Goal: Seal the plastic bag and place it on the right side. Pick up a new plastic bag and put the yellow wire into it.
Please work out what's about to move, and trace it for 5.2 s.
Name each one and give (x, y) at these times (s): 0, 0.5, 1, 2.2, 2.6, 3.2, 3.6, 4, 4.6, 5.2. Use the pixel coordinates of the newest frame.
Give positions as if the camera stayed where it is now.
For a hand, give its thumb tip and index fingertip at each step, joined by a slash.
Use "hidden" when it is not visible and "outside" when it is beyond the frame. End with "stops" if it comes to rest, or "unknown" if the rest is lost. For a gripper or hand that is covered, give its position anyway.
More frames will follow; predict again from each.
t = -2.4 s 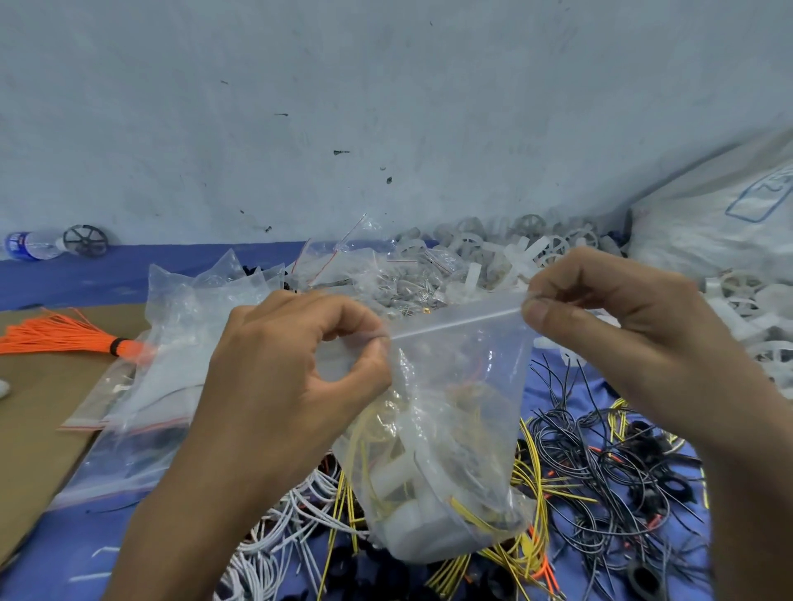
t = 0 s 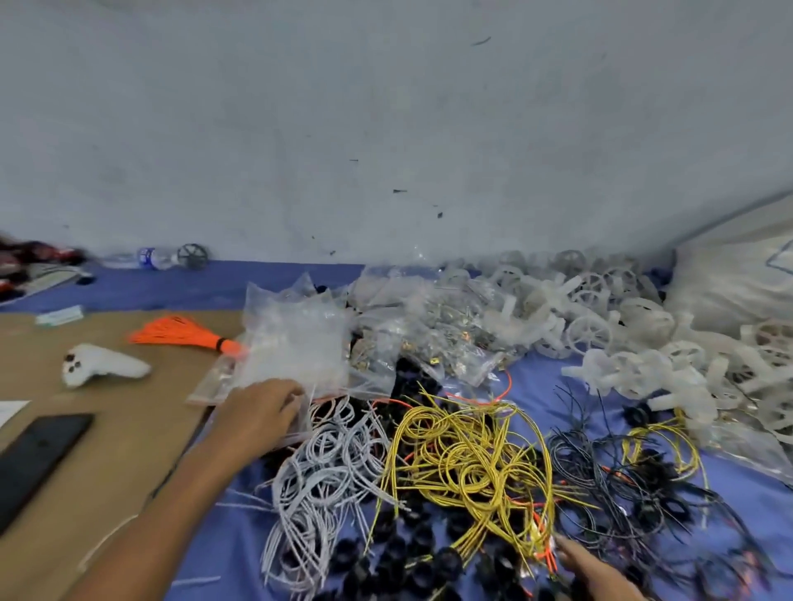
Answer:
clear zip bag with red seal: (273, 415) (273, 414) (298, 411) (424, 550) (396, 499) (351, 415) (287, 415) (277, 418) (380, 445) (378, 446)
coiled white wire bundle: hidden hidden hidden hidden hidden hidden (349, 449) (373, 439) (459, 479) (380, 464)
left hand: (298, 402)/(304, 397) (235, 451)/(267, 418) (303, 433)/(290, 432) (438, 585)/(471, 516) unknown

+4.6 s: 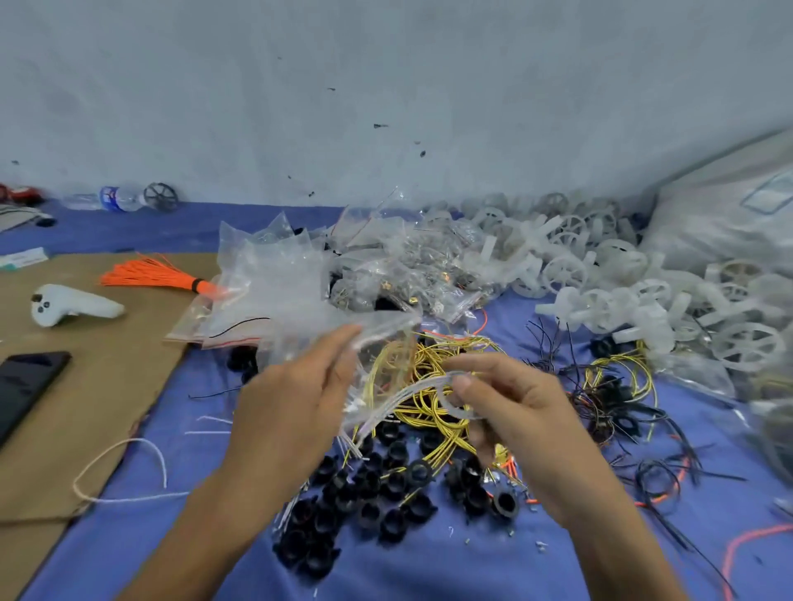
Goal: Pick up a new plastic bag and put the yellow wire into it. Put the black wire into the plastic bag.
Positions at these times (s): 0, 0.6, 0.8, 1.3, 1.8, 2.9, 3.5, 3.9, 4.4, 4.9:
clear zip bag with red seal: (353, 366) (349, 364) (355, 392) (355, 392) (358, 390) (360, 363) (383, 383) (386, 384) (382, 383) (378, 382)
coiled white wire bundle: (428, 394) (354, 383) (354, 401) (354, 402) (360, 399) hidden hidden hidden hidden hidden
coiled yellow wire bundle: hidden hidden hidden (464, 415) (589, 364) (359, 365) (386, 381) (389, 380) (376, 378) (372, 378)
coiled black wire bundle: hidden hidden hidden hidden hidden hidden (558, 389) (617, 326) (516, 361) (526, 364)
left hand: (353, 347)/(361, 325) (355, 393)/(364, 343) (341, 371)/(351, 342) (337, 378)/(350, 344) (358, 378)/(370, 349) (379, 390)/(395, 345) (381, 387)/(392, 347) (390, 388)/(401, 350) (404, 378)/(406, 341) (396, 377)/(397, 340)
right hand: (453, 386)/(441, 371) (354, 409)/(331, 412) (449, 395)/(436, 380) (472, 415)/(461, 403) (590, 333)/(574, 322) (364, 393)/(346, 396) (545, 398)/(547, 397) (645, 332)/(641, 335) (526, 373)/(504, 360) (542, 369)/(521, 373)

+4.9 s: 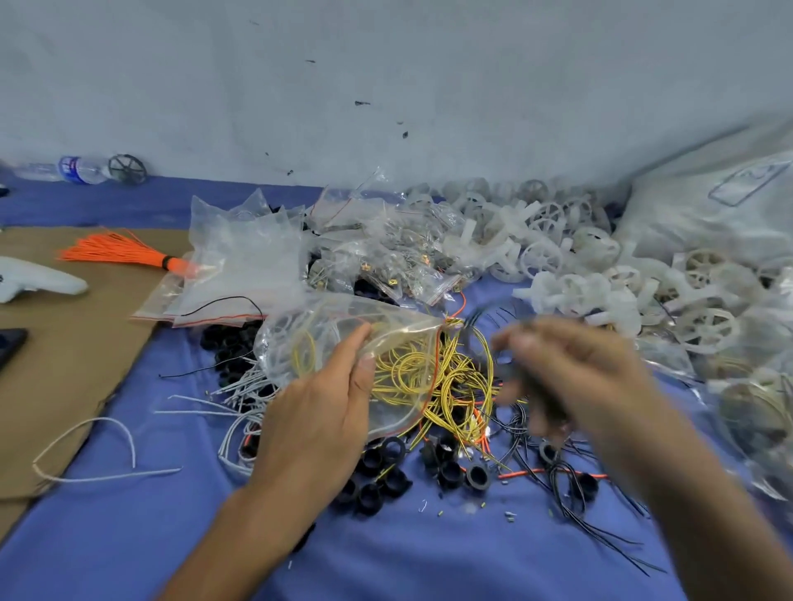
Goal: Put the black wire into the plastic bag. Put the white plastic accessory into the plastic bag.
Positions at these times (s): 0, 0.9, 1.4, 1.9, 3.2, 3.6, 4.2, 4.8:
clear zip bag with red seal: (353, 357) (345, 359) (343, 358) (347, 352) (353, 338) (313, 347) (326, 362) (360, 368)
coiled yellow wire bundle: (347, 353) (345, 346) (346, 351) (345, 344) hidden hidden hidden (376, 365)
black plastic ring cap: hidden (395, 451) (403, 428) hidden hidden hidden hidden hidden
small packet of metal hardware: hidden hidden hidden hidden (419, 278) (360, 367) (370, 371) (381, 375)
left hand: (370, 351)/(373, 316) (343, 337)/(352, 304) (345, 358)/(354, 320) (348, 352)/(360, 313) (331, 289)/(345, 275) (344, 306)/(359, 286) (329, 331)/(353, 301) (354, 339)/(374, 310)
right hand: (513, 342)/(493, 346) (392, 445)/(386, 438) (403, 440)/(420, 435) (469, 308)/(455, 307) (480, 182)/(438, 165) (367, 374)/(350, 377) (341, 392)/(328, 393) (517, 291)/(556, 291)

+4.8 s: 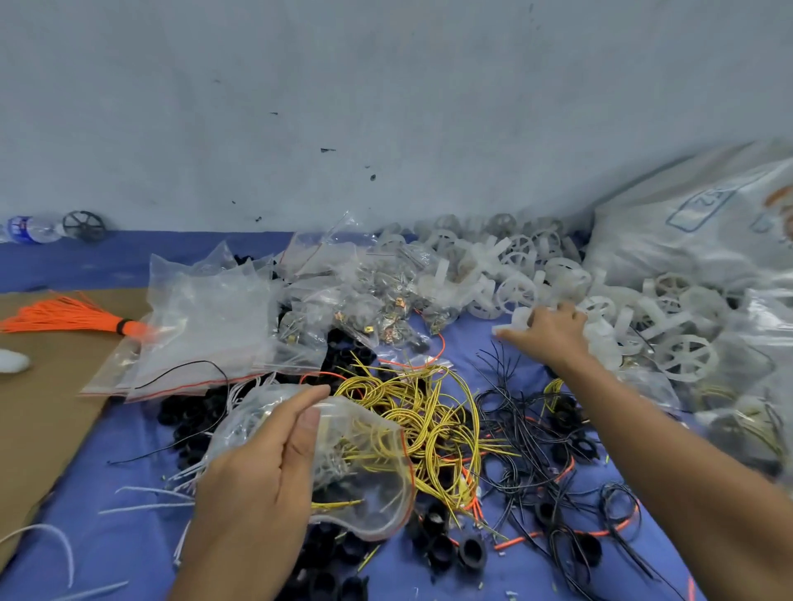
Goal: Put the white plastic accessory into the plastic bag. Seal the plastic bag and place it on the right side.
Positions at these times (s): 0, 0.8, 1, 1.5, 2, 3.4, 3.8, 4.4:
clear zip bag with red seal: (328, 459) (341, 461) (325, 466) (331, 458) (324, 462) (282, 390) (291, 397) (335, 382)
white plastic spoked wheel: (527, 325) (503, 392) (388, 500) (324, 499) hidden (277, 474) (282, 470) (320, 466)
white plastic wheel with stem: (570, 328) (558, 375) (440, 473) (420, 420) (332, 503) (308, 477) (315, 475) (355, 471)
left hand: (320, 424)/(341, 387) (329, 408)/(343, 378) (338, 416)/(352, 384) (316, 386)/(331, 363) (323, 397)/(337, 364) (192, 268)/(171, 293) (205, 336)/(205, 325) (232, 293)/(228, 298)
right hand: (496, 331)/(535, 328) (549, 335)/(500, 358) (434, 426)/(390, 437) (413, 401)/(366, 400) (373, 473)/(352, 431) (344, 285)/(329, 274) (363, 278)/(347, 269) (430, 273)/(398, 265)

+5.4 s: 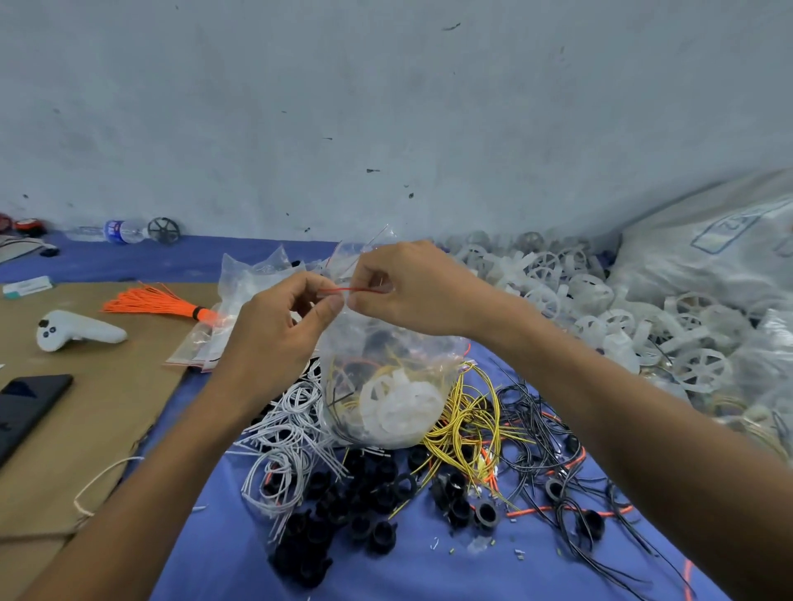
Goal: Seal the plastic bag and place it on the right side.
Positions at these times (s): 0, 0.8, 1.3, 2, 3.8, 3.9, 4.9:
clear zip bag with red seal: (390, 372) (389, 371) (373, 368) (381, 372) (392, 376) (430, 368) hidden
coiled yellow wire bundle: (372, 390) (370, 387) (351, 387) hidden (378, 391) (423, 389) hidden
white plastic spoked wheel: (387, 404) (386, 402) (376, 400) (373, 406) (404, 409) (456, 413) hidden
white plastic wheel with stem: (411, 410) (411, 410) (400, 405) (399, 412) (430, 423) (480, 427) hidden
left hand: (338, 297)/(340, 299) (346, 305)/(343, 299) (333, 300)/(330, 303) (410, 304)/(409, 299) (294, 319)/(282, 317) unknown
right hand: (350, 293)/(359, 297) (376, 300)/(386, 303) (424, 298)/(429, 303) (416, 301)/(417, 298) (480, 317)/(482, 321) (508, 303)/(512, 310) (534, 424)/(534, 396)

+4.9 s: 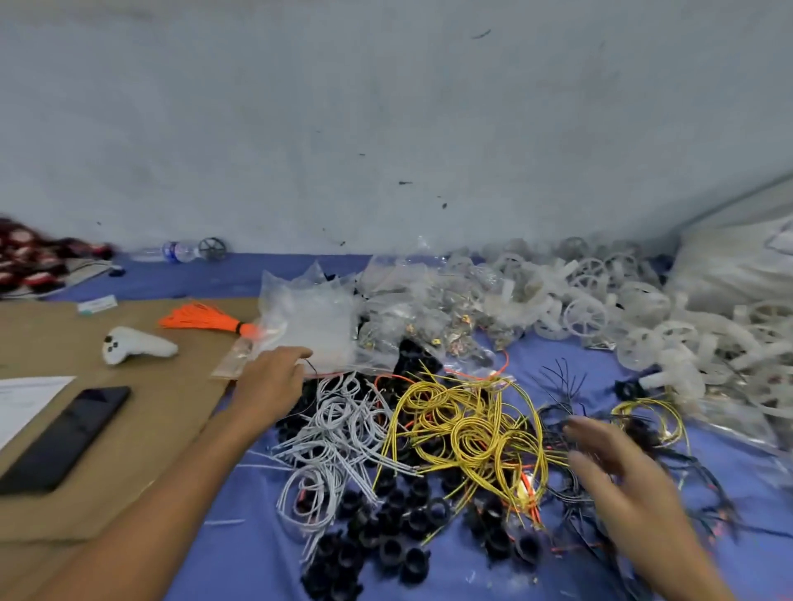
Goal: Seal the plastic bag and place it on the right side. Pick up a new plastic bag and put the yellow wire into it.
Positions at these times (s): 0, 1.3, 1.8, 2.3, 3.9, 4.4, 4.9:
single thin black wire: hidden (312, 345) (225, 478) stops
empty clear zip bag with red seal: hidden hidden (298, 347) (301, 355) (385, 437) (397, 438) (411, 439)
left hand: (299, 367)/(311, 352) (277, 336)/(284, 335) (213, 393)/(225, 400) (290, 391)/(287, 369) (415, 483)/(431, 451) unknown
right hand: (576, 450)/(576, 420) (489, 508)/(480, 488) (490, 495)/(480, 486) (489, 505)/(479, 489) (415, 516)/(397, 476) unknown

